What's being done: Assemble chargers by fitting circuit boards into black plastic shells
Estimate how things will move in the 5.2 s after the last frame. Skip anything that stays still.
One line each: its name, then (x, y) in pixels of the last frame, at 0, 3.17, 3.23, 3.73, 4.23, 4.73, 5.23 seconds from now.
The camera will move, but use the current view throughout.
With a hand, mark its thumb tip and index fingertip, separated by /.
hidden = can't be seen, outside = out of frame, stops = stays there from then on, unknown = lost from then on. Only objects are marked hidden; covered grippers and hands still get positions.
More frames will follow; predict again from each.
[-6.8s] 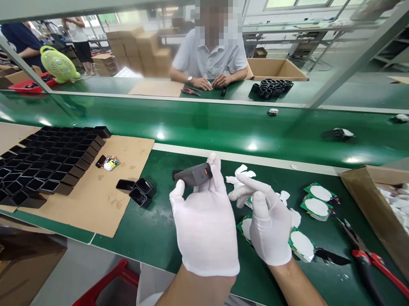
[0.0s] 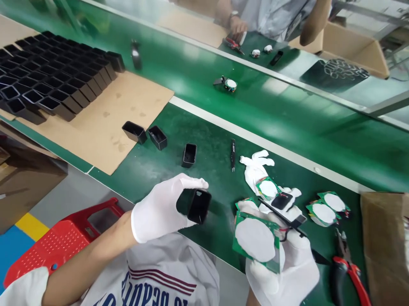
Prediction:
green circuit board with white pad and plug cap: hidden (225, 228) (225, 228) (225, 229) (225, 230) (221, 226) (217, 222)
black plastic shell: (199, 207) (206, 220) stops
left hand: (196, 214)/(205, 187) (205, 225)/(220, 202) (204, 226)/(219, 202) (200, 222)/(217, 199) (205, 224)/(220, 201) (204, 223)/(219, 201) (204, 222)/(216, 204)

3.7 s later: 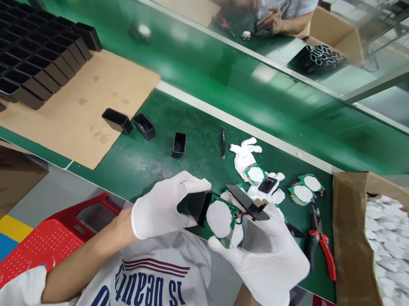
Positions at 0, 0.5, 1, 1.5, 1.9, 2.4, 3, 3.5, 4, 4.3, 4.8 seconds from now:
green circuit board with white pad and plug cap: (217, 216) (217, 216) (213, 214) (209, 210) (209, 212) (170, 185) (83, 137) (83, 130) (77, 134) stops
black plastic shell: (199, 207) (198, 208) (197, 207) (197, 207) (198, 209) (167, 186) (80, 146) (80, 141) (74, 144) (77, 143) (78, 141)
left hand: (193, 210)/(209, 187) (197, 212)/(212, 189) (196, 211)/(211, 189) (197, 210)/(208, 192) (204, 216)/(209, 201) (171, 186)/(163, 168) (86, 155)/(66, 135) (88, 148)/(75, 128) (82, 146)/(73, 132) (83, 148)/(68, 131) (83, 147)/(59, 130)

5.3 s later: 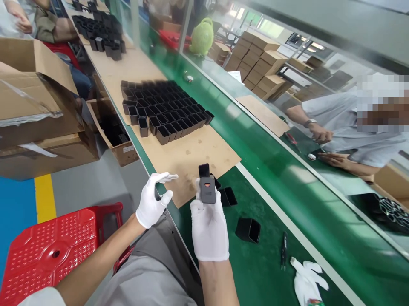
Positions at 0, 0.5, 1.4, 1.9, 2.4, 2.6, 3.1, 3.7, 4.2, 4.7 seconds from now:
green circuit board with white pad and plug cap: (204, 171) (201, 176) (180, 185) (179, 185) (178, 185) (179, 185) (184, 181) hidden hidden hidden
black plastic shell: (208, 190) (192, 188) (175, 190) (175, 191) (174, 190) (175, 190) (182, 187) (232, 232) (273, 256) (316, 219)
left hand: (173, 190)/(170, 175) (184, 200)/(184, 179) (181, 195)/(178, 182) (181, 188)/(178, 182) (179, 190)/(174, 185) (181, 192)/(175, 184) (148, 184)/(157, 170) (238, 253)/(238, 214) (287, 285)/(272, 240) (243, 264)/(249, 244)
right hand: (200, 196)/(204, 177) (196, 194)/(198, 185) (183, 191)/(182, 184) (180, 185)/(180, 183) (180, 189)/(177, 187) (178, 191)/(176, 187) (179, 187)/(181, 184) (235, 228)/(228, 218) (288, 264)/(267, 247) (321, 213)/(325, 215)

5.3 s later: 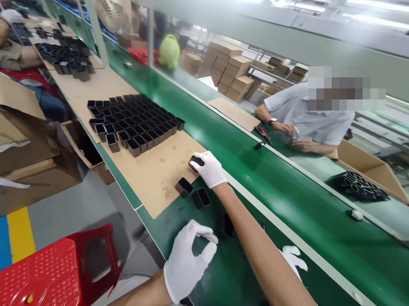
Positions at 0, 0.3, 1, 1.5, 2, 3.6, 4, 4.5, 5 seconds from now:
black plastic shell: (196, 163) (188, 161) (179, 159) (179, 160) (178, 158) hidden (371, 263) (352, 239) (302, 206)
left hand: (207, 243)/(211, 238) (208, 247)/(212, 237) (209, 251)/(212, 240) (208, 251)/(212, 239) (208, 250)/(212, 241) (248, 217)/(240, 180) (278, 220)/(274, 206) (285, 214)/(284, 207) unknown
right hand: (192, 163)/(192, 154) (194, 162)/(196, 151) (193, 160)/(194, 161) (193, 166)/(193, 161) (192, 164)/(194, 162) (263, 210)/(255, 208) (289, 212)/(282, 206) (299, 207)/(292, 206) (270, 188)/(270, 186)

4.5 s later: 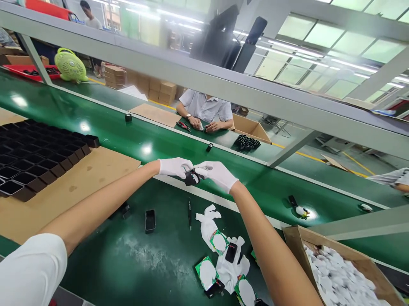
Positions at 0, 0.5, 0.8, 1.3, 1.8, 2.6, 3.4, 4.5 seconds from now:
black plastic shell: (191, 178) (189, 168) (174, 170) stops
black plastic shell: (150, 220) (150, 220) (150, 220) (150, 220) (145, 268) (153, 270) (157, 279) (155, 284)
green circuit board with white pad and plug cap: (219, 242) (219, 242) (219, 242) (216, 239) (225, 246) (184, 260) (179, 300) (166, 288)
right hand: (193, 170)/(194, 171) (186, 164)/(188, 162) (202, 172)/(206, 179) (210, 234)/(215, 233) (220, 252)/(229, 233) (170, 266)/(179, 243) outside/(183, 276) (158, 300)/(169, 269)

